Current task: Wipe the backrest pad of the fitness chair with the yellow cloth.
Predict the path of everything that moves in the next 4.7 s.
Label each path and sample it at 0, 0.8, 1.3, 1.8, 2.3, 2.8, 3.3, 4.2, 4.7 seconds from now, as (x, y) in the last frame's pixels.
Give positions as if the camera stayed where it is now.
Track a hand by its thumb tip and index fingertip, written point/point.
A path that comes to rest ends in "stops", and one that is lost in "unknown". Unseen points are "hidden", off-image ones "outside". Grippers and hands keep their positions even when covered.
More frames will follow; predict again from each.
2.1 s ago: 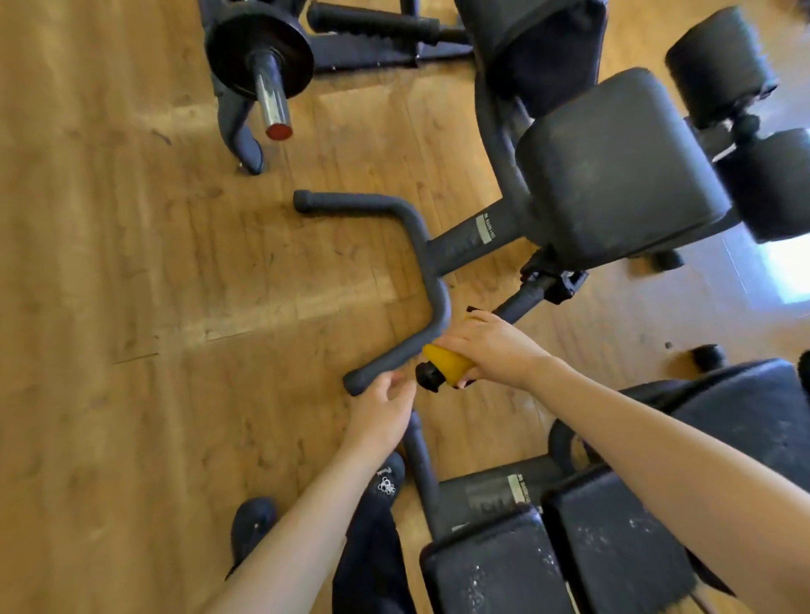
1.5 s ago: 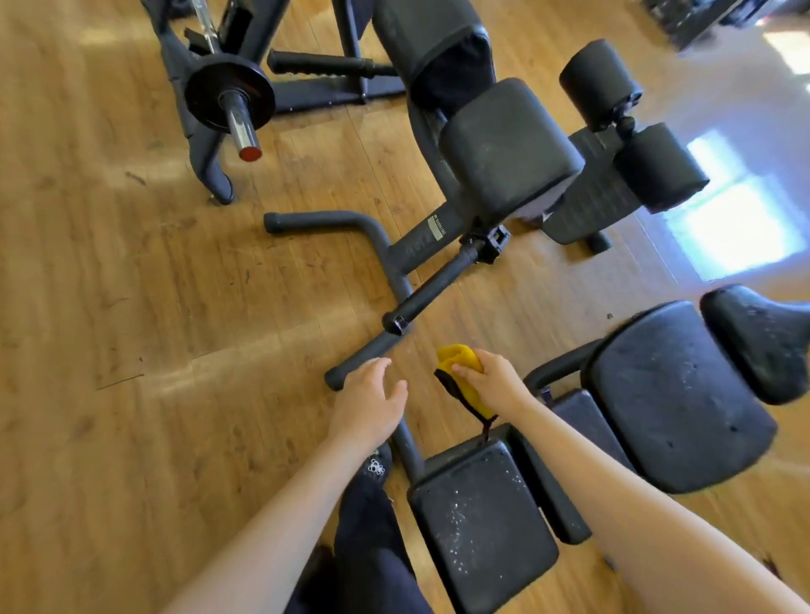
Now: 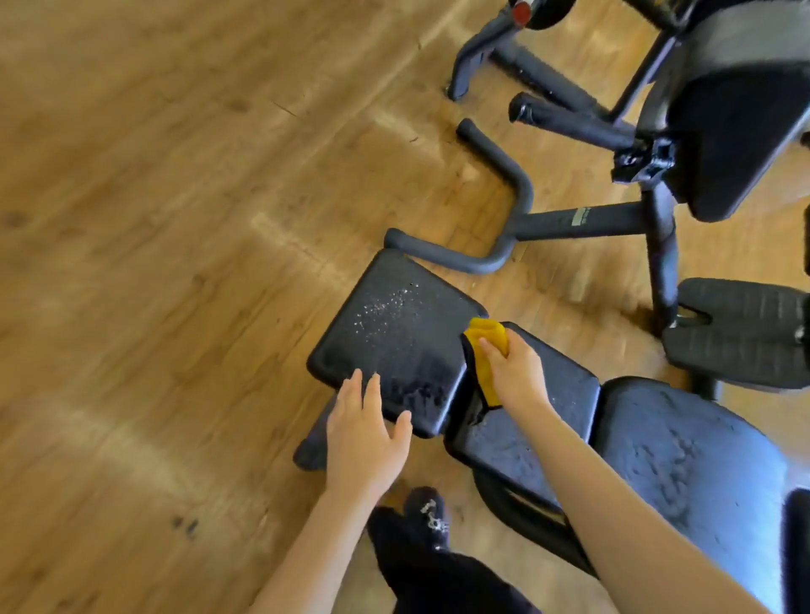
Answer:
yellow cloth with black trim: (486, 358) (440, 336) (465, 308) (468, 305) (435, 395) (466, 314) (428, 403) (422, 388) (446, 312)
left hand: (404, 403)/(373, 363) (421, 420)/(367, 382) (420, 406)/(363, 372) (423, 413)/(366, 374) (424, 437)/(369, 381) (426, 429)/(349, 381) (416, 444)/(350, 378) stops
right hand: (482, 336)/(473, 327) (445, 349)/(425, 328) (471, 322)/(462, 296) (467, 319)/(465, 291) (443, 404)/(416, 385) (474, 330)/(461, 300) (445, 402)/(413, 394) (413, 407)/(401, 373) (442, 318)/(433, 296)

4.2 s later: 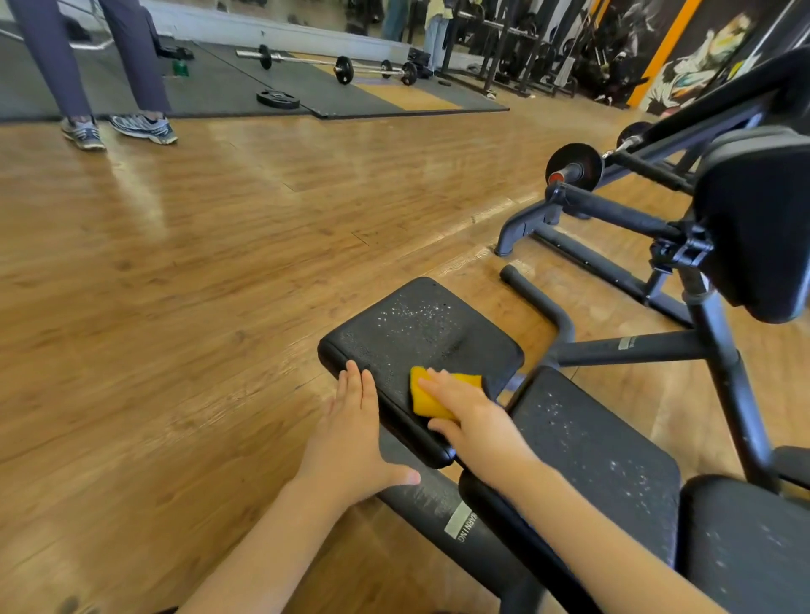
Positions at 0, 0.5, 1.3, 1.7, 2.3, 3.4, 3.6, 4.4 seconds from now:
yellow cloth with black trim: (440, 392) (477, 327) (447, 348) (463, 321) (466, 308) (449, 302) (386, 342) (385, 335)
left hand: (424, 470)/(365, 359) (429, 463)/(366, 356) (427, 453)/(364, 356) (423, 451)/(367, 356) (406, 431)/(331, 346) (413, 426)/(327, 346) stops
right hand: (426, 415)/(418, 367) (472, 329)/(464, 309) (449, 338)/(443, 331) (454, 327)/(461, 304) (465, 313)/(458, 295) (445, 309)/(443, 293) (379, 358)/(363, 327) (379, 350)/(362, 322)

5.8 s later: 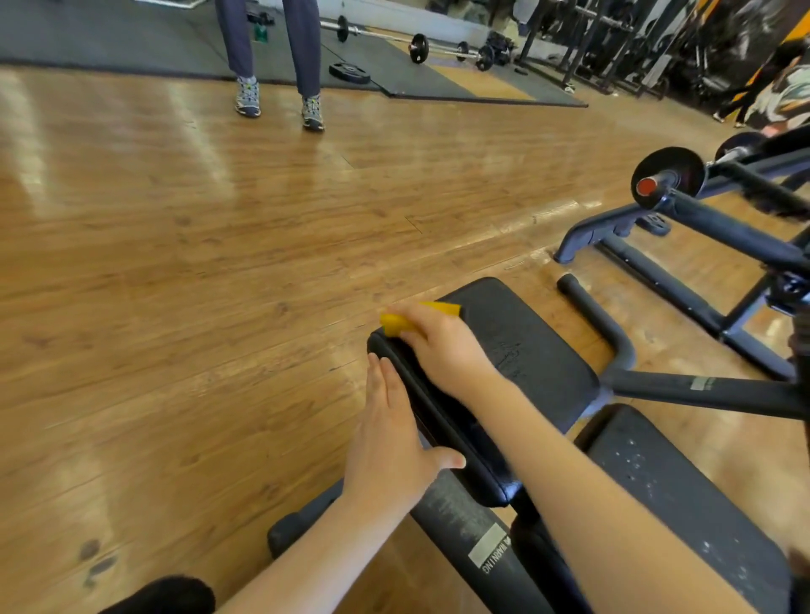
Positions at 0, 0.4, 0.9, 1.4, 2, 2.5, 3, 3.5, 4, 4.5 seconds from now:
yellow cloth with black trim: (415, 317) (405, 314) (478, 403) (448, 339) (452, 321) (548, 396) (474, 297) (556, 377) (505, 307) (519, 381)
left hand: (466, 448)/(378, 346) (466, 448)/(378, 346) (464, 450)/(379, 351) (463, 444)/(383, 348) (465, 446)/(385, 348) (464, 445)/(390, 347) (472, 464)/(391, 349) stops
right hand: (404, 328)/(388, 308) (398, 319)/(383, 298) (473, 422)/(442, 390) (437, 355)/(424, 315) (441, 330)/(434, 296) (528, 411)/(523, 365) (463, 305)/(461, 275) (534, 385)/(534, 345) (492, 317)/(491, 285) (499, 395)/(490, 355)

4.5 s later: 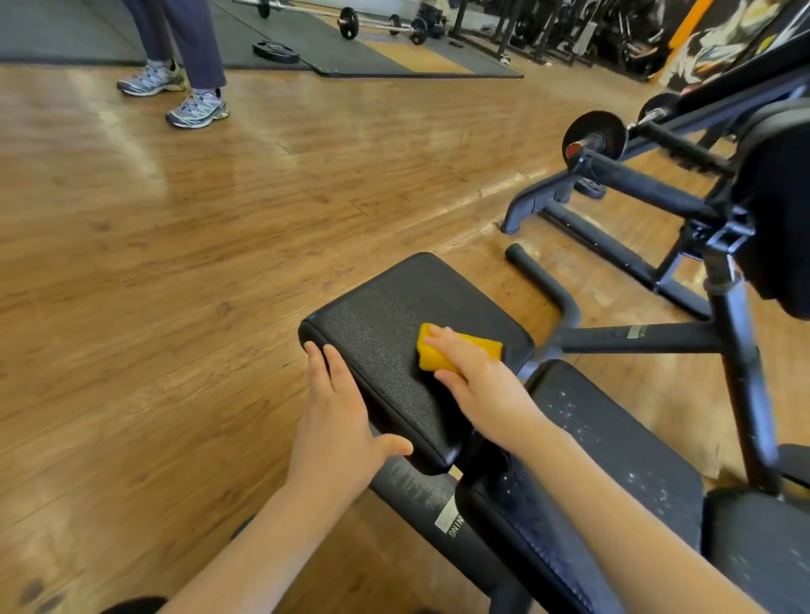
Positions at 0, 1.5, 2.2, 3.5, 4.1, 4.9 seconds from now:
yellow cloth with black trim: (452, 351) (500, 312) (505, 310) (509, 314) (422, 260) (323, 303)
left hand: (414, 438)/(323, 335) (414, 439)/(326, 331) (415, 441)/(324, 332) (415, 440)/(323, 331) (418, 441)/(324, 333) (415, 439)/(300, 339)
right hand: (434, 367)/(422, 329) (494, 323)/(491, 292) (487, 307)/(488, 297) (489, 315)/(488, 300) (395, 249)/(407, 261) (301, 317)/(312, 316)

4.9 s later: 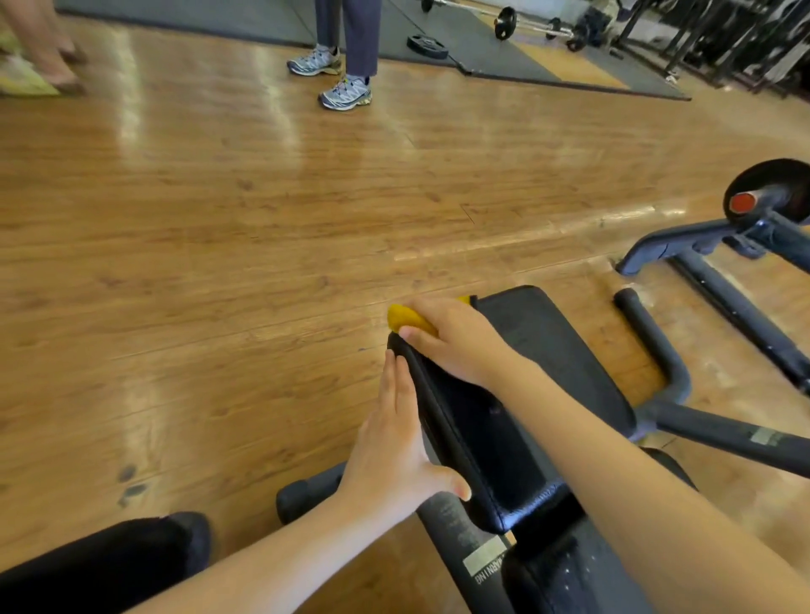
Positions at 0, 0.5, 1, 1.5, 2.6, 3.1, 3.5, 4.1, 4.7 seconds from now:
yellow cloth with black trim: (420, 317) (427, 333) (432, 394) (487, 481) (541, 401) (505, 457) (478, 420) (486, 446) (547, 354)
left hand: (477, 486)/(393, 350) (476, 485)/(396, 349) (472, 478)/(375, 377) (415, 450)/(421, 335) (451, 411)/(420, 329) (448, 407)/(423, 331) (422, 369)/(425, 327) (430, 368)/(423, 326) (444, 380)/(425, 325)
right hand: (398, 325)/(406, 325) (404, 355)/(393, 312) (408, 429)/(391, 400) (456, 500)/(466, 432) (534, 405)/(552, 365) (469, 460)/(502, 403) (441, 433)/(475, 374) (454, 458)/(479, 395) (525, 352)/(552, 322)

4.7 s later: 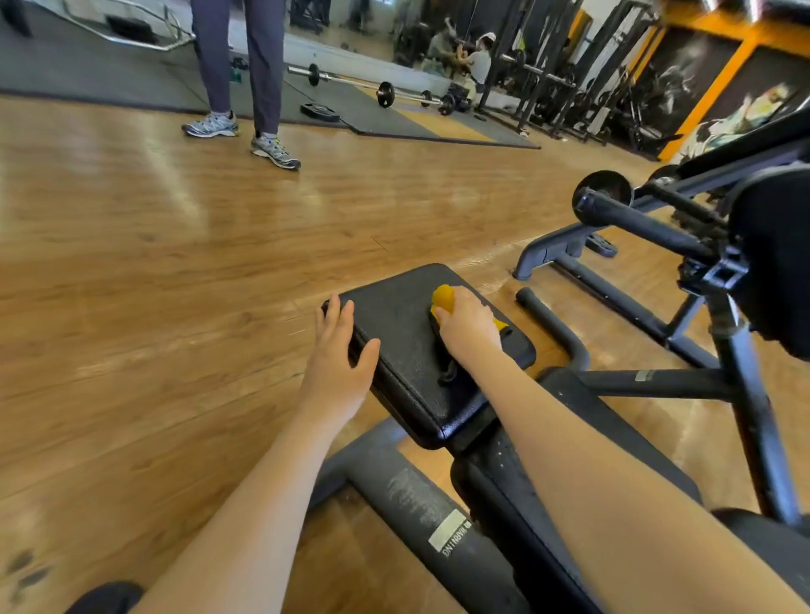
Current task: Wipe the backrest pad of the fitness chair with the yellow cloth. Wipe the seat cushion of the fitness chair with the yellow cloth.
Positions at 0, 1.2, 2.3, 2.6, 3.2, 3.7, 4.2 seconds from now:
yellow cloth with black trim: (456, 308) (489, 319) (412, 338) (445, 322) (565, 424) (502, 440) (494, 449)
left hand: (373, 334)/(349, 293) (367, 331)/(346, 294) (428, 429)/(368, 320) (426, 430)/(366, 321) (562, 594)/(480, 460) (555, 550)/(462, 453) (554, 551)/(438, 454)
right hand: (437, 307)/(455, 283) (486, 324)/(491, 300) (403, 344)/(394, 306) (433, 331)/(434, 298) (568, 439)/(547, 388) (498, 446)/(470, 413) (476, 456)/(461, 450)

